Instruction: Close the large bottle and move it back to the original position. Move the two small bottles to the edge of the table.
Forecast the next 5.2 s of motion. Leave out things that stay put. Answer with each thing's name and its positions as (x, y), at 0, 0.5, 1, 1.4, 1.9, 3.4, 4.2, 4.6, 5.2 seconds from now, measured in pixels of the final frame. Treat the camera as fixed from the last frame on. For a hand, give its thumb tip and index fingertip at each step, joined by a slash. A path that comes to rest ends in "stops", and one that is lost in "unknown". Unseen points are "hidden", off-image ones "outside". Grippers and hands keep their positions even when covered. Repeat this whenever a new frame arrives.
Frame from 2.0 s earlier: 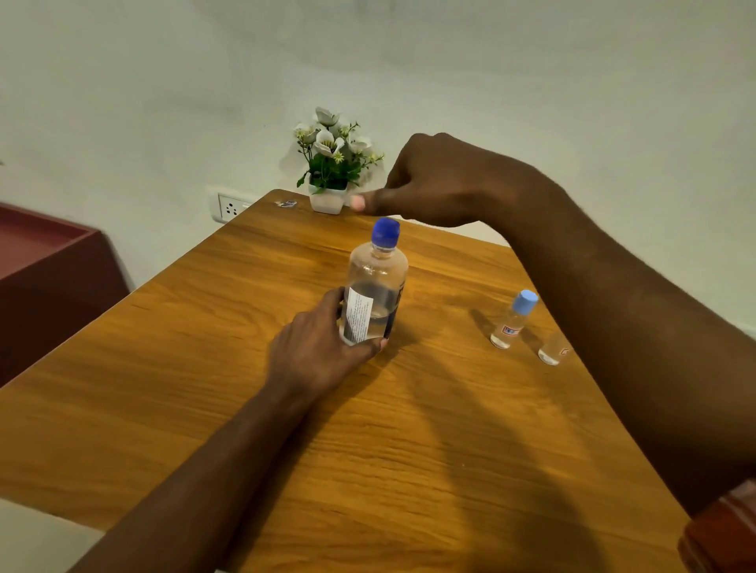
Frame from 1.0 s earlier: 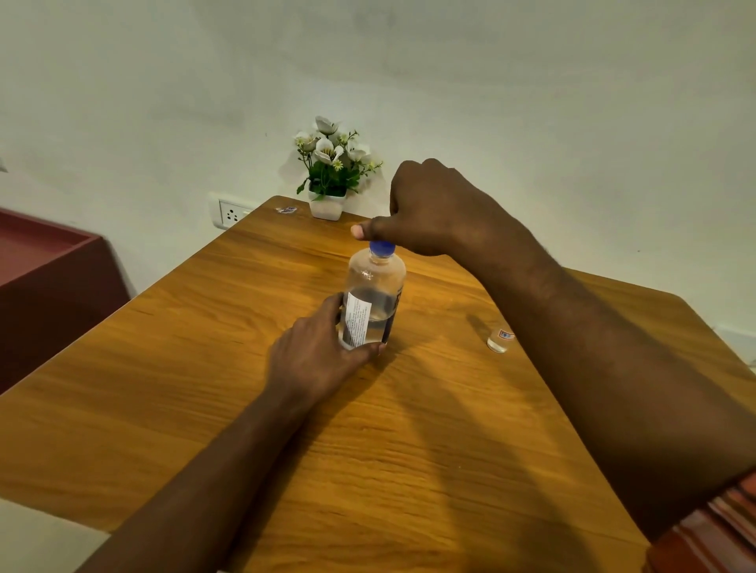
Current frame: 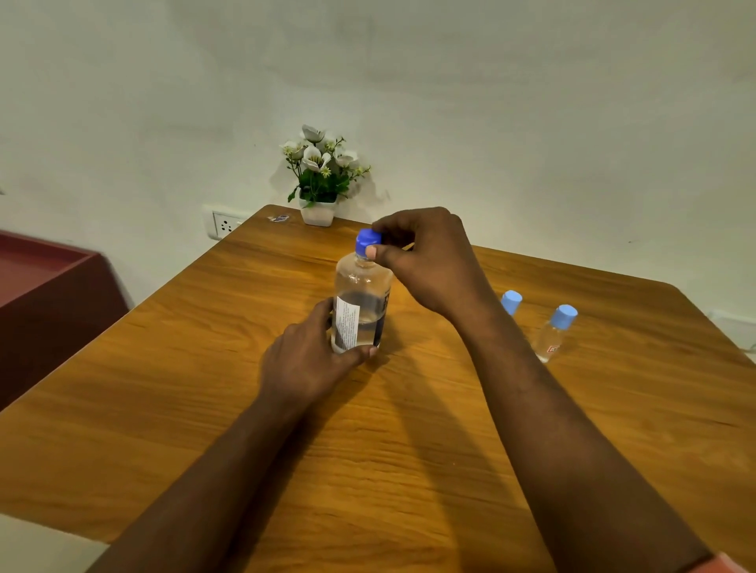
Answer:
large clear bottle with dark blue cap: (360, 301) (361, 300) (361, 300) (362, 299) (373, 270) (362, 200) stops
left hand: (379, 348)/(337, 291) (380, 347)/(338, 290) (380, 349)/(334, 284) (341, 309)/(339, 297) (354, 293)/(344, 274) (359, 232)/(354, 239) (417, 347)/(420, 333) (518, 381)/(506, 368) (543, 364)/(535, 371)
right hand: (367, 246)/(369, 223) (359, 247)/(379, 223) (389, 331)/(410, 286) (336, 343)/(380, 286) (350, 297)/(393, 266) (362, 235)/(383, 216) (419, 352)/(410, 326) (546, 380)/(551, 362) (542, 354)/(550, 337)

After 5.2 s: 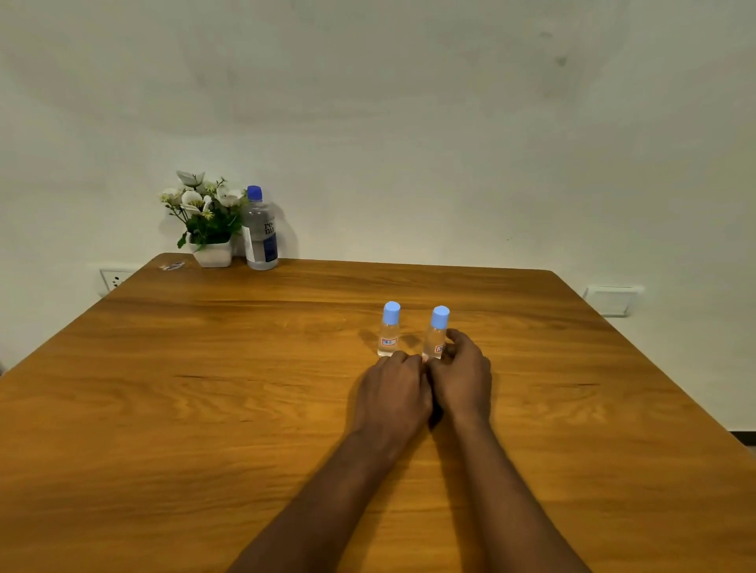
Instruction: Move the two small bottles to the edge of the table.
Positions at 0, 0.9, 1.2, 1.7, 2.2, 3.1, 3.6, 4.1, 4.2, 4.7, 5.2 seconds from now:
small clear bottle with light blue cap: (436, 334) (531, 329) (529, 293) (519, 257) stops
small clear bottle with light blue cap: (389, 330) (389, 330) (389, 330) (389, 330) (389, 330) (389, 330) (390, 331) (457, 338) (487, 337) (503, 292) (493, 255)
left hand: (425, 364)/(422, 373) (511, 350)/(502, 349) (513, 310)/(506, 315) (503, 271)/(496, 274) (504, 275)/(497, 279) (441, 369)/(449, 363) (379, 370)/(380, 380) (430, 366)/(422, 381) (463, 365)/(453, 375) (483, 312)/(473, 317) (480, 268)/(471, 281)
right hand: (430, 355)/(436, 337) (515, 345)/(526, 336) (514, 306)/(525, 300) (507, 268)/(519, 263) (510, 273)/(524, 270) (450, 361)/(446, 340) (378, 355)/(391, 337) (438, 360)/(450, 346) (465, 355)/(477, 344) (498, 301)/(508, 295) (486, 263)/(496, 264)

